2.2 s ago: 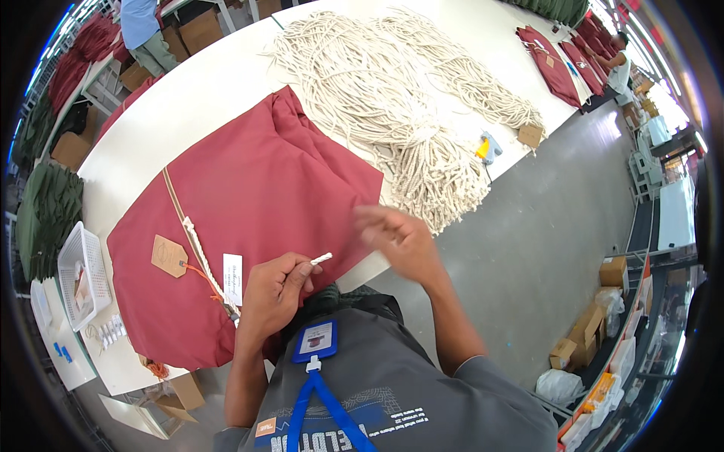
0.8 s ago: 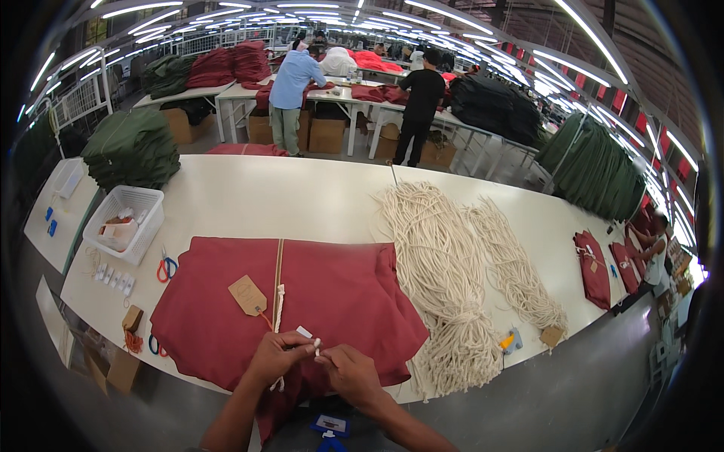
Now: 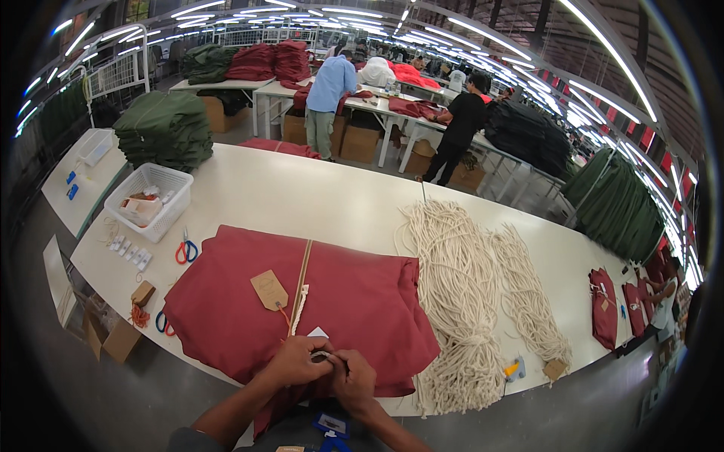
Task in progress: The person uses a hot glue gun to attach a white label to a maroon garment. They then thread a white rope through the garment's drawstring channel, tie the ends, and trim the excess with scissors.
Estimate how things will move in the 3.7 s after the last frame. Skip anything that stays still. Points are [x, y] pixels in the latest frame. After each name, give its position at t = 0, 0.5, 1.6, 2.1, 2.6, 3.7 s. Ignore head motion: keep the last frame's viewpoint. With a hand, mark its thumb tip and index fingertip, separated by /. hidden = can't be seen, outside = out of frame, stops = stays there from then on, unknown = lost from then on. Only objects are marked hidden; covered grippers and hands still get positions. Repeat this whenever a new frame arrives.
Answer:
white drawstring rope: [312, 357] [317, 351] [321, 341] [320, 349] [319, 348] [291, 359]
left hand: [335, 363]/[333, 354] [334, 350]/[334, 345] [328, 343]/[334, 341] [334, 348]/[338, 344] [330, 349]/[333, 349] [311, 380]/[306, 379]
right hand: [330, 357]/[334, 354] [343, 345]/[345, 349] [343, 349]/[343, 338] [344, 349]/[347, 345] [345, 352]/[344, 347] [319, 385]/[320, 380]

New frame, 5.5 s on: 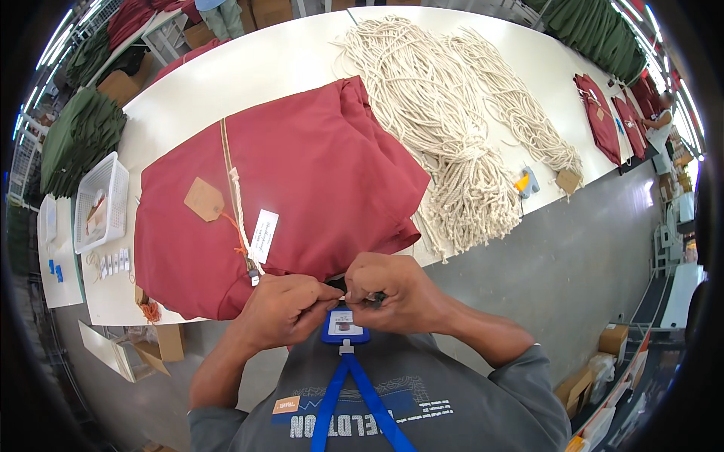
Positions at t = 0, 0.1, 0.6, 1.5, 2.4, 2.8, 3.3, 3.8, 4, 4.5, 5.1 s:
white drawstring rope: [262, 275] [260, 270] [267, 268] [260, 263] [264, 211] [265, 257] [265, 257] [265, 257] [265, 257] [265, 257] [280, 274]
large scissors with orange and blue handles: [161, 301] [161, 301] [161, 301] [161, 301] [161, 301] [161, 301] [179, 282] [187, 279] [166, 289] [294, 292] [431, 307]
left hand: [328, 304]/[337, 294] [330, 287]/[334, 279] [327, 264]/[331, 259] [339, 259]/[340, 252] [303, 206]/[295, 196] [177, 257]/[175, 251] [173, 304]/[168, 303] [185, 297]/[184, 300] [165, 308]/[166, 305] [266, 353]/[264, 334] [306, 217]/[297, 211]
right hand: [353, 303]/[359, 295] [355, 287]/[356, 277] [353, 265]/[349, 244] [350, 258]/[348, 251] [405, 231]/[408, 228] [413, 231]/[417, 235] [361, 259]/[362, 263] [252, 319]/[250, 317] [213, 330]/[208, 320] [273, 337]/[270, 315] [387, 330]/[397, 326]

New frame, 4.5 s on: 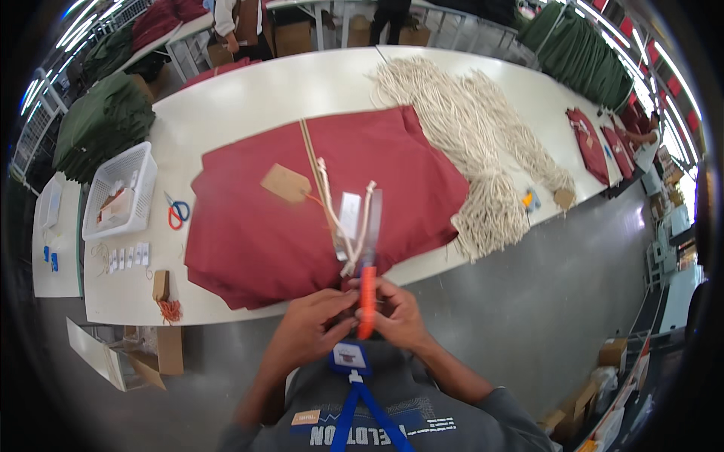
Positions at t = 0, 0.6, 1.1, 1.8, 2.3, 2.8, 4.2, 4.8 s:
white drawstring rope: [351, 237] [355, 256] [351, 269] stops
large scissors with orange and blue handles: [369, 271] [478, 289] [448, 280] [454, 285] [456, 285] [458, 282] [463, 271] [462, 275]
left hand: [353, 322]/[356, 300] [384, 205]/[375, 200] [419, 298]/[420, 264] [427, 302]/[426, 291] [433, 303]/[427, 295] [435, 298]/[429, 290] [434, 286]/[433, 280] [437, 290]/[434, 283]
right hand: [357, 308]/[353, 288] [447, 303]/[454, 301] [421, 301]/[422, 285] [433, 299]/[431, 295] [438, 297]/[435, 295] [442, 292]/[438, 290] [445, 285]/[445, 277] [443, 285]/[440, 283]

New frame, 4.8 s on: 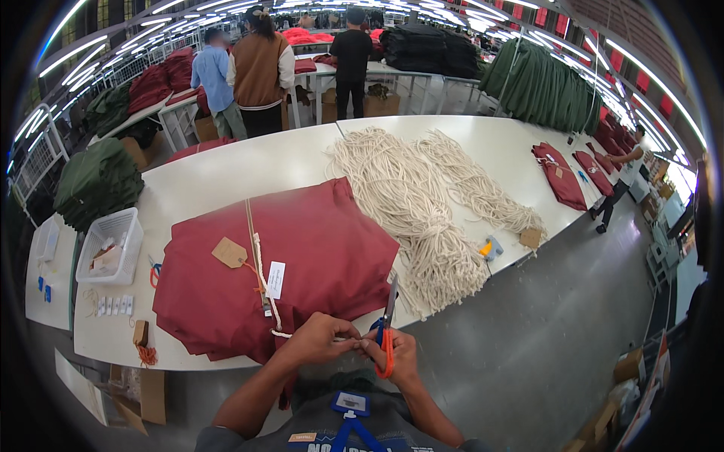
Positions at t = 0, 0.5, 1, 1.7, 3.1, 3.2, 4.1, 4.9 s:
white drawstring rope: [278, 322] [278, 310] [280, 306] [283, 313] [266, 303] [266, 304] [273, 287] [263, 285]
large scissors with orange and blue handles: [387, 330] [378, 340] [370, 344] [393, 363] [416, 361] [413, 360] [399, 368] [176, 374]
left hand: [356, 344]/[356, 338] [344, 311]/[347, 310] [347, 311]/[350, 311] [352, 329]/[352, 329] [242, 253]/[244, 245] [239, 249]/[237, 242] [256, 241]/[247, 235] [217, 380]/[195, 370]
right hand: [364, 340]/[362, 338] [361, 354]/[369, 350] [343, 366]/[362, 354] [365, 379]/[380, 377] [404, 364]/[410, 376] [402, 365]/[409, 377] [390, 375]/[402, 381] [248, 379]/[239, 365]

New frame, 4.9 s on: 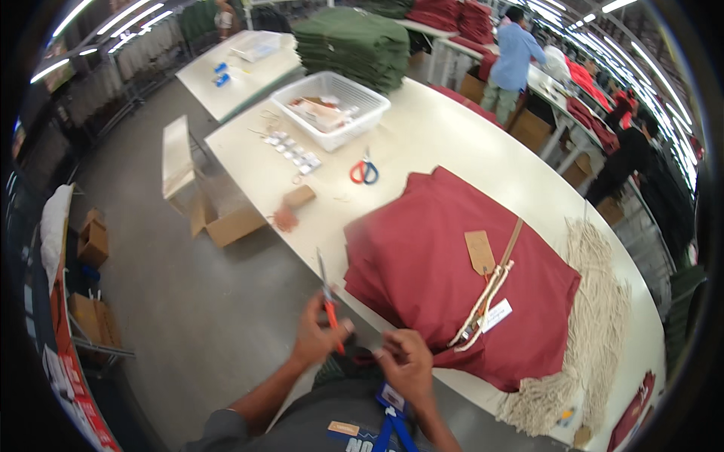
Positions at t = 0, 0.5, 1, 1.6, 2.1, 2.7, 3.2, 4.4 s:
maroon garment: [462, 277] [462, 277] [463, 283] [467, 293] [511, 277] [490, 294] [521, 335] hidden
large scissors with orange and blue handles: [329, 301] [333, 217] [339, 220] [339, 220] hidden hidden hidden hidden
left hand: [350, 328]/[333, 293] [336, 248]/[326, 238] [405, 339]/[400, 337] [413, 312]/[420, 310] unknown
right hand: [381, 356]/[388, 340] [451, 376]/[446, 378] [480, 361]/[469, 362] [502, 365]/[489, 364] [589, 228]/[566, 214] [540, 356]/[528, 368] [602, 406]/[599, 396] outside

